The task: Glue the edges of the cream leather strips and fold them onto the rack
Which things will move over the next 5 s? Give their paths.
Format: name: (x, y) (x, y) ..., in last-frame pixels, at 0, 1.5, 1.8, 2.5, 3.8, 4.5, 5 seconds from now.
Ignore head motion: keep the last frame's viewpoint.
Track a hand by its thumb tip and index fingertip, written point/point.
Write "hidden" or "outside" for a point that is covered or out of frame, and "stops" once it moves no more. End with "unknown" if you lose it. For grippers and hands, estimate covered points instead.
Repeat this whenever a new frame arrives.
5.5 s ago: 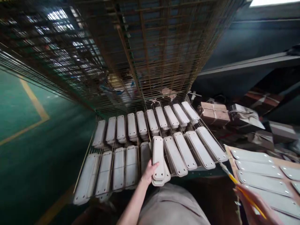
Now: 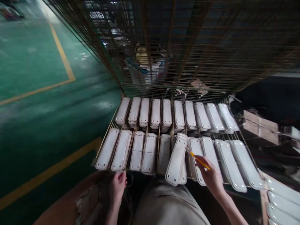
yellow-handled glue brush: (197, 159) (183, 178) (206, 162) (216, 164) (185, 172) (183, 155) (191, 159)
cream leather strip: (176, 161) (178, 159) (180, 159) (137, 151) stops
right hand: (197, 162)/(194, 158) (184, 179)/(181, 181) (207, 164)/(203, 160) (216, 166)/(214, 160) (185, 174)/(182, 175) (184, 157)/(181, 156) (192, 160)/(190, 160)

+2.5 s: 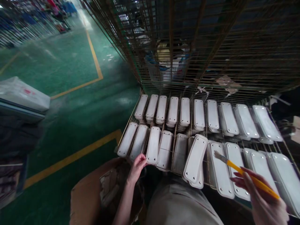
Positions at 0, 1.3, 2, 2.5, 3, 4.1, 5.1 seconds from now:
yellow-handled glue brush: (244, 174) (202, 175) (202, 157) (211, 163) (220, 165) (216, 165) (206, 178)
cream leather strip: (195, 159) (197, 158) (198, 158) (198, 158) (198, 158) (165, 149) (165, 148)
left hand: (148, 159)/(145, 162) (187, 170)/(183, 175) (188, 172)/(184, 175) (189, 173)/(184, 175) (189, 174)/(184, 175) (162, 168)/(159, 172) (188, 170)/(185, 172)
right hand: (244, 176)/(241, 169) (203, 177)/(199, 177) (203, 160)/(199, 158) (213, 164)/(209, 164) (220, 168)/(216, 166) (217, 168)/(212, 163) (207, 178)/(204, 179)

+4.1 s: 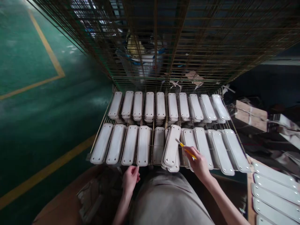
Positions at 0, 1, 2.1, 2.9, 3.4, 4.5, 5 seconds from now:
yellow-handled glue brush: (186, 149) (179, 163) (186, 139) (204, 153) (196, 155) (188, 141) (179, 158)
cream leather strip: (172, 146) (173, 144) (173, 145) (175, 146) (160, 141) stops
left hand: (141, 165)/(139, 170) (165, 160)/(163, 163) (167, 160)/(164, 161) (168, 157)/(164, 158) (153, 159)/(149, 161) (169, 160)/(166, 155) (168, 160)/(166, 160)
right hand: (186, 152)/(183, 149) (179, 163)/(177, 164) (186, 143)/(183, 142) (204, 157)/(203, 152) (197, 159)/(195, 155) (188, 144)/(184, 141) (179, 160)/(177, 160)

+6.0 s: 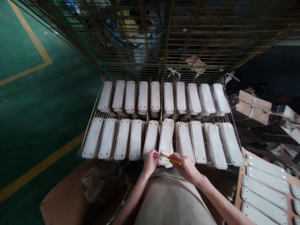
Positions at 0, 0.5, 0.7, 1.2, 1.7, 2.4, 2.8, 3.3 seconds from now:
yellow-handled glue brush: (171, 158) (175, 157) (176, 148) (171, 150) (175, 162) (181, 137) (180, 136) (215, 160)
cream leather strip: (165, 141) (166, 142) (165, 142) (165, 143) (166, 141) (162, 145) (151, 136) (160, 133)
small stack of cream leather strips: (168, 146) (168, 146) (168, 146) (168, 146) (168, 146) (169, 143) (164, 143) (191, 155)
left hand: (158, 158)/(159, 157) (158, 159)/(159, 157) (158, 158)/(159, 157) (159, 159)/(159, 157) (159, 159)/(159, 156) (156, 157)/(157, 144) (145, 151)/(145, 139) (154, 146)/(155, 136)
right hand: (171, 161)/(169, 161) (176, 158)/(174, 158) (177, 150)/(175, 151) (171, 154)/(168, 153) (176, 163)/(174, 163) (172, 145)/(171, 145) (168, 143)/(169, 144) (193, 162)/(197, 164)

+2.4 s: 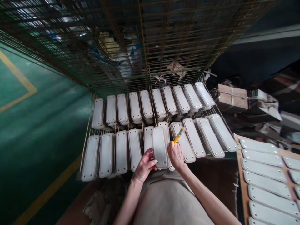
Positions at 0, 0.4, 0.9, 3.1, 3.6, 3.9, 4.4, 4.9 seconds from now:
yellow-handled glue brush: (178, 137) (177, 136) (209, 150) hidden outside outside (275, 190) outside
cream leather strip: (160, 148) (148, 141) (157, 137) (168, 139) stops
small stack of cream leather strips: (168, 145) (163, 147) (188, 151) hidden (294, 206) (274, 206) (246, 178) (236, 150)
hinged wire rack shelf: (144, 41) (144, 41) (144, 41) outside (290, 138) stops
left hand: (156, 161)/(156, 148) (145, 157)/(144, 146) (153, 151)/(152, 141) (122, 10)/outside unknown
right hand: (171, 147)/(170, 147) (167, 146)/(168, 146) (191, 157)/(196, 158) unknown

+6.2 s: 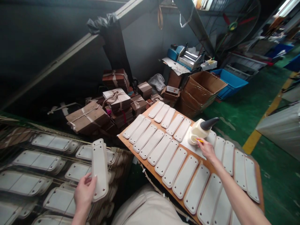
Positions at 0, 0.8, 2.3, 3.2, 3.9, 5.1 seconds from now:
yellow-handled glue brush: (199, 140) (208, 144) (201, 147) (180, 158) (87, 183) (88, 162)
small stack of cream leather strips: (99, 169) (100, 169) (100, 169) (97, 173) (96, 177) (97, 175)
left hand: (96, 175)/(93, 174) (96, 191)/(93, 192) (99, 195)/(92, 199) (96, 199)/(93, 211) (93, 200)/(92, 209) (92, 203)/(91, 210)
right hand: (197, 140)/(196, 140) (207, 143)/(206, 143) (202, 150)/(201, 148) (180, 166)/(180, 158) (87, 188)/(85, 184) (88, 167)/(88, 165)

